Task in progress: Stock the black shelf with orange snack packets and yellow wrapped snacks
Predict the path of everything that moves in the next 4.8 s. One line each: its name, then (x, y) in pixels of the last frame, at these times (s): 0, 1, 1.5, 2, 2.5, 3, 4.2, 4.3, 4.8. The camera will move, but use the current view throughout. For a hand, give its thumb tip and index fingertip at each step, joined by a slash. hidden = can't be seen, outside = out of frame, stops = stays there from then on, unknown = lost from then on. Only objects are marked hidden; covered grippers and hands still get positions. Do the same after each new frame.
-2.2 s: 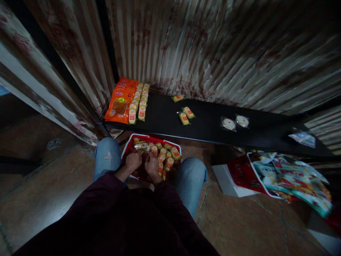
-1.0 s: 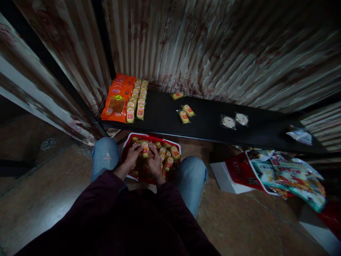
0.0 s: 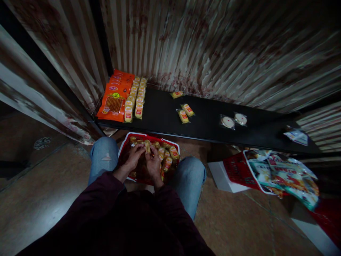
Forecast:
yellow wrapped snack: (148, 147) (144, 151) (144, 148) (144, 149) (146, 149) (147, 150) (145, 135) (144, 132) (144, 122)
right hand: (148, 152)/(149, 146) (148, 154)/(148, 148) (149, 154)/(145, 150) (148, 158)/(144, 150) (148, 154)/(149, 149) (144, 154)/(149, 150) (145, 142)/(147, 135) (145, 139)/(146, 132) (145, 128)/(147, 122)

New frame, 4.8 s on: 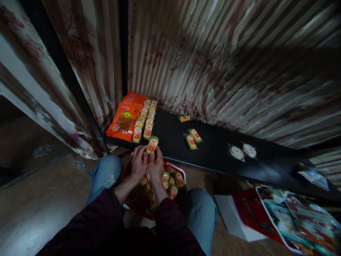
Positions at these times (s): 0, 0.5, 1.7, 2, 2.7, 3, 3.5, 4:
yellow wrapped snack: (152, 145) (151, 138) (148, 134) (147, 134) (147, 135) stops
left hand: (147, 153)/(150, 147) (145, 148)/(147, 141) (141, 147)/(147, 139) (141, 146)/(147, 138) (143, 145)/(148, 138) (145, 146)/(148, 138) (146, 146)/(148, 138) (150, 157)/(153, 149)
right hand: (154, 151)/(155, 145) (152, 144)/(153, 138) (151, 140)/(152, 135) (149, 140)/(151, 134) (149, 141)/(151, 134) (149, 141)/(150, 134) (148, 141)/(152, 134) (152, 150)/(151, 142)

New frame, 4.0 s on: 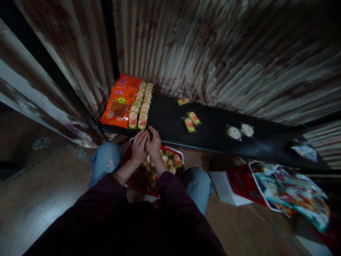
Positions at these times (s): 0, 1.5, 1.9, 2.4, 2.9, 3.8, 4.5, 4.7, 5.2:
yellow wrapped snack: hidden (138, 158) (139, 159) (142, 158) (151, 157) (152, 155) (150, 154) (150, 156) (149, 157)
left hand: (147, 142)/(150, 134) (134, 161)/(137, 157) (138, 156)/(140, 154) (142, 151)/(142, 150) (147, 154)/(148, 152) (148, 156)/(150, 153) (149, 155)/(150, 152) (148, 154)/(149, 150) (148, 155)/(147, 152)
right hand: (149, 136)/(148, 128) (139, 167)/(137, 159) (143, 163)/(143, 155) (145, 159)/(147, 152) (154, 158)/(154, 153) (156, 160)/(154, 153) (155, 161)/(152, 154) (156, 161)/(156, 153) (156, 161)/(152, 157)

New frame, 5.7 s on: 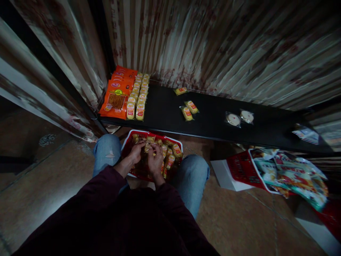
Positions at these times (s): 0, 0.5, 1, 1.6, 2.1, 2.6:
yellow wrapped snack: (148, 146) (149, 147) (154, 142) (161, 135) (163, 118) (164, 103)
left hand: (147, 143)/(146, 142) (149, 143)/(147, 144) (153, 142)/(151, 145) (156, 140)/(160, 137) (158, 124)/(161, 119) (161, 109)/(163, 104)
right hand: (152, 148)/(151, 145) (153, 148)/(153, 145) (155, 148)/(155, 144) (161, 141)/(163, 137) (164, 123)/(166, 120) (165, 109)/(165, 104)

